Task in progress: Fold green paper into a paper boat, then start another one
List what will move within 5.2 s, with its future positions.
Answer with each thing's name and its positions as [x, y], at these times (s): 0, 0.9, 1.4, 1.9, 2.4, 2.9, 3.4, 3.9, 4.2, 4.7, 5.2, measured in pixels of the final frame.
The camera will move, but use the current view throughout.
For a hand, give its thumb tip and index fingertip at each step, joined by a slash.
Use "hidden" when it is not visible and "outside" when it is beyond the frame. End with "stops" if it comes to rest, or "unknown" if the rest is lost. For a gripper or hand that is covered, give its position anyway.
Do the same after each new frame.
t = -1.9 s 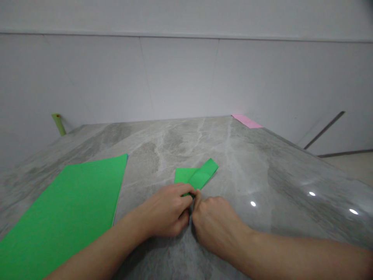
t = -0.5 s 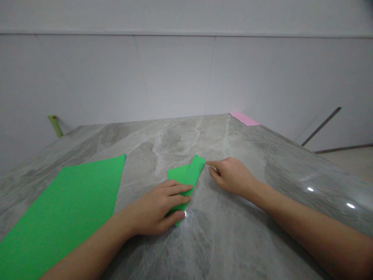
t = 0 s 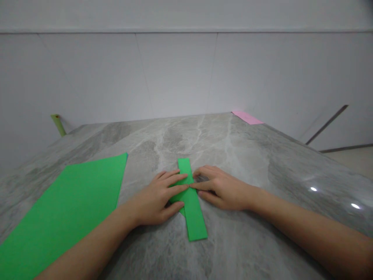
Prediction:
folded green paper: [189, 194] [191, 201] [191, 201] [191, 201] [190, 202] [190, 201] [190, 201] [190, 201] [184, 190] stops
left hand: [180, 204]/[192, 188] [182, 209]/[193, 198] [186, 216]/[192, 199] [187, 216]/[191, 198] [187, 216]/[191, 199] [187, 217]/[191, 200] [188, 218]/[192, 198] [188, 217]/[192, 199] [185, 204]/[185, 189] [183, 198]/[180, 184] [182, 202]/[183, 189]
right hand: [200, 194]/[187, 190] [194, 180]/[186, 167] [195, 180]/[186, 169] [205, 182]/[195, 180] [201, 203]/[207, 205] [207, 229]/[211, 227] [223, 262]/[220, 253] [225, 278]/[232, 270] [212, 225]/[210, 231] [213, 216]/[218, 222] [203, 206]/[207, 210]

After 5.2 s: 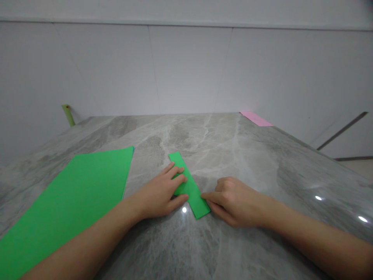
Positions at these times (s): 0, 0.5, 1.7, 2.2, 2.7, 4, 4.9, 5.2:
folded green paper: [188, 185] [195, 203] [198, 207] [198, 207] [180, 193] [189, 183] [189, 177] [189, 177]
left hand: [188, 199]/[189, 186] [190, 225]/[197, 203] [188, 232]/[199, 207] [189, 235]/[199, 212] [186, 198]/[178, 198] [155, 194]/[178, 172] [176, 188]/[177, 189] [173, 189]/[175, 181]
right hand: [209, 204]/[212, 209] [210, 199]/[208, 201] [203, 176]/[201, 176] [203, 174]/[200, 172] [205, 178]/[207, 179] [213, 195]/[209, 196] [204, 206]/[191, 189] [206, 207]/[200, 196]

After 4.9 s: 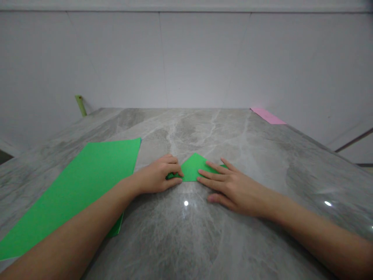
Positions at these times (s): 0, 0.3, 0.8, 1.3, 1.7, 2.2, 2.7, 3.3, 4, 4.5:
folded green paper: [194, 170] [194, 170] [197, 169] [199, 169] [199, 170] [200, 170] [200, 169] [201, 170] [200, 159] [201, 165]
left hand: [181, 180]/[182, 181] [178, 180]/[180, 172] [179, 184]/[180, 174] [185, 188]/[189, 173] [185, 186]/[190, 169] [185, 180]/[193, 165] [184, 178]/[194, 165] [186, 176]/[195, 167] [186, 165]/[186, 166] [184, 162]/[186, 164]
right hand: [208, 198]/[196, 181] [210, 199]/[205, 188] [226, 174]/[222, 168] [216, 180]/[210, 161] [218, 171]/[210, 160] [218, 169]/[212, 159] [219, 170]/[212, 159] [217, 170]/[211, 160] [212, 190]/[202, 171] [208, 190]/[199, 169]

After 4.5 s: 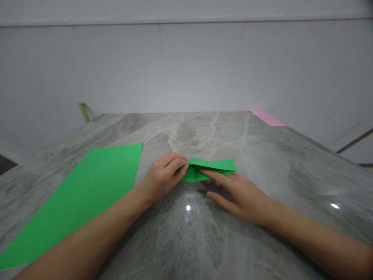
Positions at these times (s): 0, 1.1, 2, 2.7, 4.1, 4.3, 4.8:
folded green paper: [203, 169] [200, 190] [199, 176] [203, 199] [201, 212] stops
left hand: [186, 167]/[187, 169] [195, 185]/[191, 149] [176, 170]/[194, 154] [184, 190]/[207, 169] [198, 177]/[190, 190] [200, 181]/[192, 191] [197, 183]/[203, 182]
right hand: [210, 194]/[201, 173] [212, 208]/[193, 191] [220, 184]/[207, 165] [215, 184]/[209, 173] [216, 195]/[201, 190] [216, 203]/[207, 206] [218, 201]/[210, 205]

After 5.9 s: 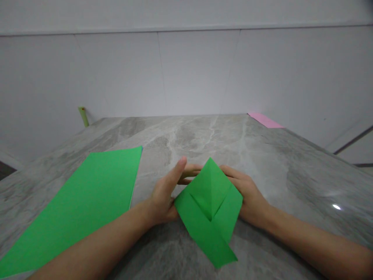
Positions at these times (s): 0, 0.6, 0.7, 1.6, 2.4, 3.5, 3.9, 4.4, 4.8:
folded green paper: [210, 211] [219, 224] [220, 224] [213, 231] [215, 222] [214, 230] [214, 225] [214, 225] [217, 230]
left hand: [197, 203]/[178, 158] [201, 217]/[211, 199] [199, 214]/[208, 202] [193, 205]/[196, 204] [199, 209]/[201, 204] [194, 201]/[202, 196] [192, 191]/[192, 203] [191, 191]/[192, 202] [195, 199]/[190, 209]
right hand: [213, 190]/[207, 190] [219, 195]/[211, 185] [221, 195]/[211, 189] [222, 206]/[215, 202] [221, 201]/[215, 196] [222, 202]/[208, 199] [222, 196]/[207, 191] [223, 201]/[207, 196] [219, 196]/[215, 170]

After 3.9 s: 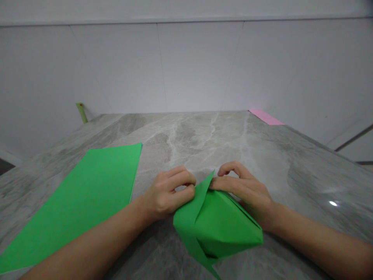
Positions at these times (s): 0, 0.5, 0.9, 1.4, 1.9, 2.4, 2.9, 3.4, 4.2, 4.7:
folded green paper: [215, 222] [216, 222] [219, 227] [202, 176] [201, 189] [202, 195] [202, 195] [202, 189] [205, 185] [205, 177]
left hand: [193, 187]/[193, 199] [192, 188]/[193, 198] [196, 196]/[191, 206] [191, 177]/[191, 151] [180, 179]/[199, 171] [193, 215]/[201, 177] [196, 202]/[201, 177] [188, 187]/[195, 170] [195, 201]/[201, 184] [193, 187]/[194, 186]
right hand: [223, 193]/[209, 187] [225, 198]/[209, 193] [220, 193]/[217, 167] [216, 177]/[215, 183] [219, 181]/[203, 172] [220, 188]/[198, 174] [222, 208]/[195, 182] [212, 211]/[192, 194] [217, 181]/[209, 173] [225, 179]/[209, 170]

